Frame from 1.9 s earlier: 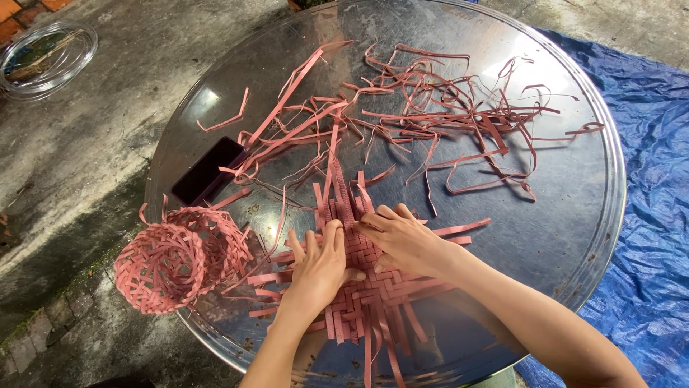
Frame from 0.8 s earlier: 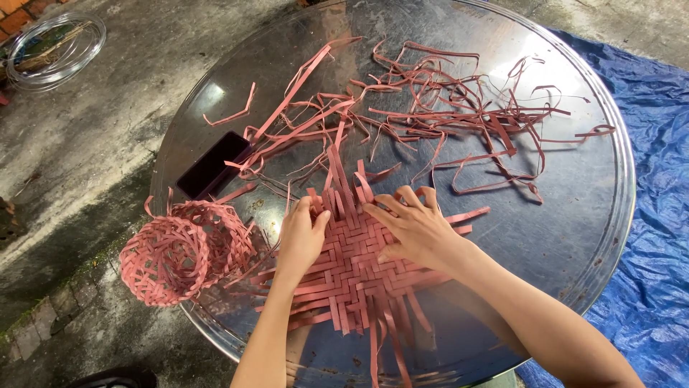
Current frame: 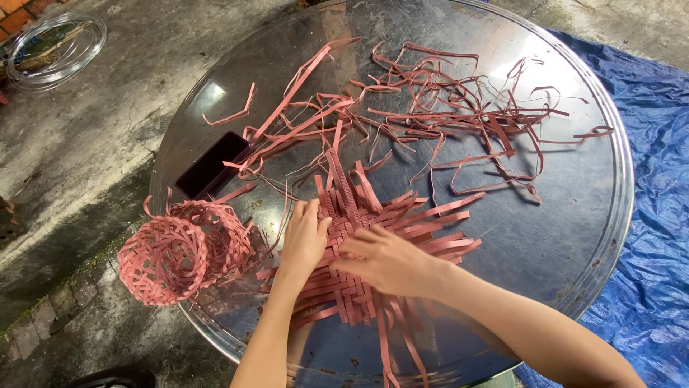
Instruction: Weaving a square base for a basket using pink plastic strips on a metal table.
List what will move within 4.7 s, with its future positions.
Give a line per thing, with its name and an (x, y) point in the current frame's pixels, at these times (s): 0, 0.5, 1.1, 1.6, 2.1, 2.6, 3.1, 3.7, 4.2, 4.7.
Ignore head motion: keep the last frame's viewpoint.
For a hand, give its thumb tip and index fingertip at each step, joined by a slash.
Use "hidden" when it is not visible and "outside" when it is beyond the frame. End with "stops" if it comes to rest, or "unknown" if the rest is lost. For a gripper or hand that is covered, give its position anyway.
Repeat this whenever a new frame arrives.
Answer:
left hand: (327, 220)/(320, 205) (324, 217)/(319, 202) (334, 218)/(319, 197) (333, 222)/(322, 205) (341, 223)/(324, 189) (373, 260)/(349, 221) (372, 259)/(349, 223) (372, 261)/(348, 225) (347, 221)/(340, 207) (302, 153)/(299, 148)
right hand: (352, 273)/(336, 268) (341, 277)/(328, 276) (346, 268)/(329, 276) (349, 249)/(333, 254) (375, 224)/(372, 215) (379, 227)/(375, 213) (378, 226)/(377, 216) (389, 231)/(372, 218) (367, 243)/(367, 215) (384, 234)/(372, 211)

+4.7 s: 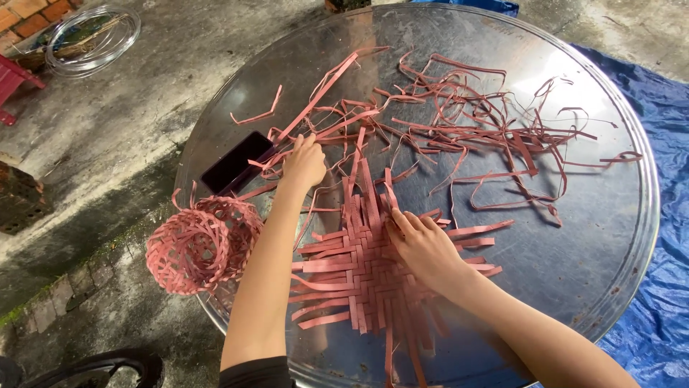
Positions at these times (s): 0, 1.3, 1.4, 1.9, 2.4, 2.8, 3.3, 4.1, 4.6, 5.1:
pink woven basket base: (377, 265) (383, 251) (382, 250) (377, 251) (374, 255) (382, 257) (384, 257) (392, 250) (386, 256) (387, 264)
pink plastic strip with a bent end: (318, 137) (344, 168) (354, 175) (386, 175) (378, 188) (379, 187) (381, 186) (393, 174) (387, 186) (409, 177)
straight pink plastic strip: (355, 166) (355, 166) (355, 166) (355, 166) (355, 166) (355, 166) (350, 151) (333, 160) stops
left hand: (323, 159)/(319, 153) (364, 201)/(361, 178) (375, 208)/(376, 183) (336, 213)/(336, 210) (344, 218)/(343, 206) (351, 217)/(349, 213) (347, 209)/(349, 212) (334, 202)/(337, 193) (351, 210)/(341, 191) (355, 226)/(350, 216)
right hand: (399, 246)/(388, 222) (393, 195)/(391, 171) (405, 200)/(402, 182) (410, 213)/(413, 202) (407, 225)/(414, 219) (416, 222)/(418, 215) (417, 217)/(420, 210) (432, 214)/(433, 206) (427, 220)/(423, 211) (434, 205)/(439, 217)

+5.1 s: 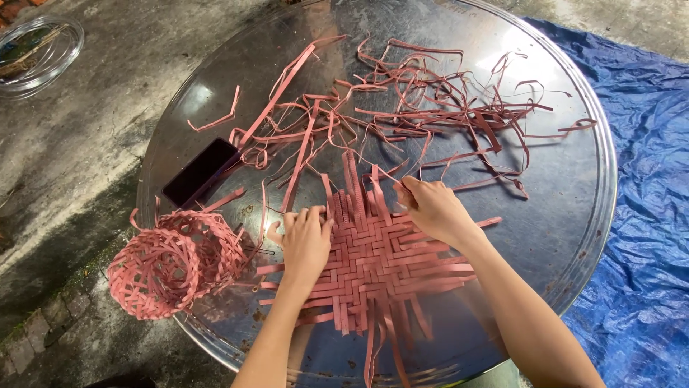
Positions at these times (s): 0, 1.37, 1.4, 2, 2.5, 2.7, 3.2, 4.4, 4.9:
pink plastic strip with a bent end: (377, 168) (369, 166) (369, 166) (371, 165) (368, 168) (371, 166) (366, 162) (361, 173) (371, 167)
left hand: (331, 223)/(324, 214) (337, 217)/(336, 197) (337, 217)/(336, 197) (336, 210)/(327, 206) (331, 212)/(314, 195) (337, 211)/(330, 202) (354, 214)/(342, 218) (371, 206)/(368, 192) (367, 203)/(367, 197)
right hand: (405, 193)/(411, 205) (386, 196)/(390, 205) (386, 195)/(391, 204) (382, 201)/(384, 206) (370, 212)/(372, 206) (372, 214)/(372, 206) (377, 211)/(375, 200) (370, 218)/(372, 211) (383, 210)/(391, 212)

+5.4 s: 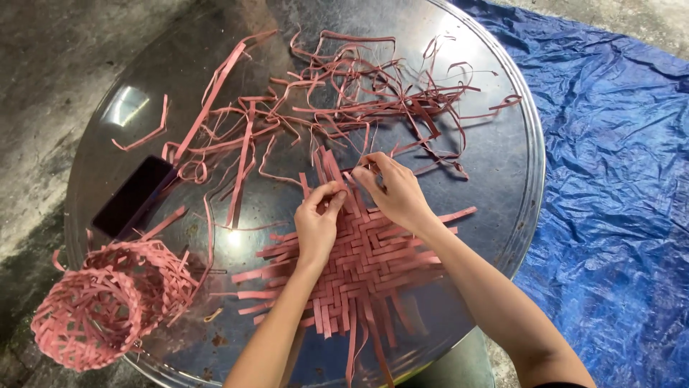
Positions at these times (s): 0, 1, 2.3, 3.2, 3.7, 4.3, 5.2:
pink plastic strip with a bent end: (353, 169) (355, 195) (361, 198) (356, 198) (340, 206) (340, 211) (339, 214)
left hand: (345, 191)/(341, 186) (345, 201)/(346, 201) (358, 243)/(324, 209) (358, 242)/(312, 206) (356, 242)/(320, 206) (357, 241)/(324, 209) (353, 237)/(323, 216)
right hand: (357, 171)/(363, 168) (375, 206)/(355, 193) (381, 201)/(372, 196) (383, 194)/(379, 192) (350, 227)/(346, 203) (347, 225)/(345, 210) (353, 221)/(345, 210)

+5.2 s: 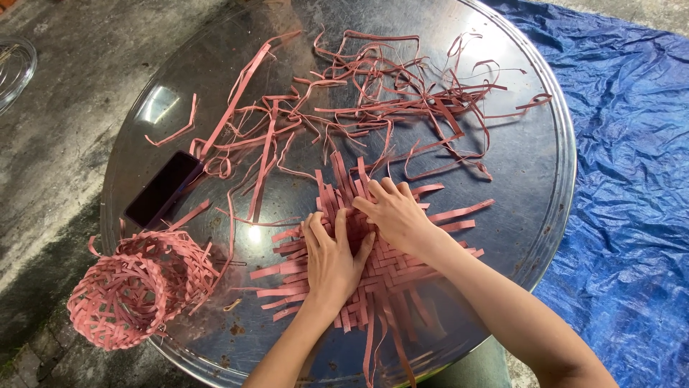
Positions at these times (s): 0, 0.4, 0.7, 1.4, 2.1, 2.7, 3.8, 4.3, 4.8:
pink woven basket base: (369, 252) (369, 252) (369, 252) (370, 253) (365, 250) (359, 246) (359, 249) (353, 253) (353, 256)
straight pink plastic strip: (264, 162) (264, 162) (264, 162) (264, 162) (264, 162) (265, 159) (372, 142) (345, 162) (341, 166)
left hand: (370, 235)/(341, 213) (371, 235)/(344, 212) (371, 236)/(345, 210) (372, 236)/(343, 212) (360, 232)/(332, 200) (268, 220)/(263, 218) (326, 221)/(331, 213) (316, 219)/(304, 201) (311, 221)/(298, 201)
right hand: (371, 220)/(363, 209) (381, 220)/(363, 204) (382, 223)/(382, 201) (384, 219)/(379, 203) (384, 219)/(380, 203) (385, 212)/(385, 204) (380, 172)/(374, 187) (360, 196)/(361, 209) (369, 201)/(375, 205)

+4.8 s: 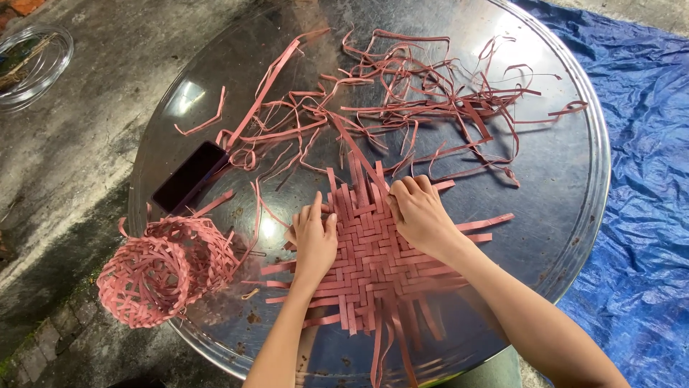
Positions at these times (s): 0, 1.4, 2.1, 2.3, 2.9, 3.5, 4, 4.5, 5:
pink woven basket base: (371, 253) (374, 267) (373, 267) (373, 267) (373, 267) (370, 276) (373, 283) (365, 279) (354, 285)
pink plastic strip with a bent end: (368, 210) (368, 223) (367, 222) (366, 221) (367, 219) (365, 223) (370, 226) hidden hidden
straight pink plastic strip: (364, 164) (362, 172) (360, 160) (360, 164) (353, 170) (365, 162) (362, 163) (365, 147) (367, 141)
left hand: (331, 216)/(320, 196) (338, 224)/(342, 197) (346, 221)/(346, 219) (347, 220)/(351, 219) (352, 220)/(361, 222) (350, 221)/(357, 222) (359, 224)/(369, 224) (345, 217)/(351, 212) (340, 233)/(342, 212)
right hand: (391, 200)/(397, 205) (384, 202)/(389, 205) (384, 195)/(385, 201) (384, 199)/(384, 202) (378, 205)/(380, 206) (385, 196)/(385, 201) (388, 200)/(387, 200) (382, 193)/(378, 198) (373, 187)/(371, 196)

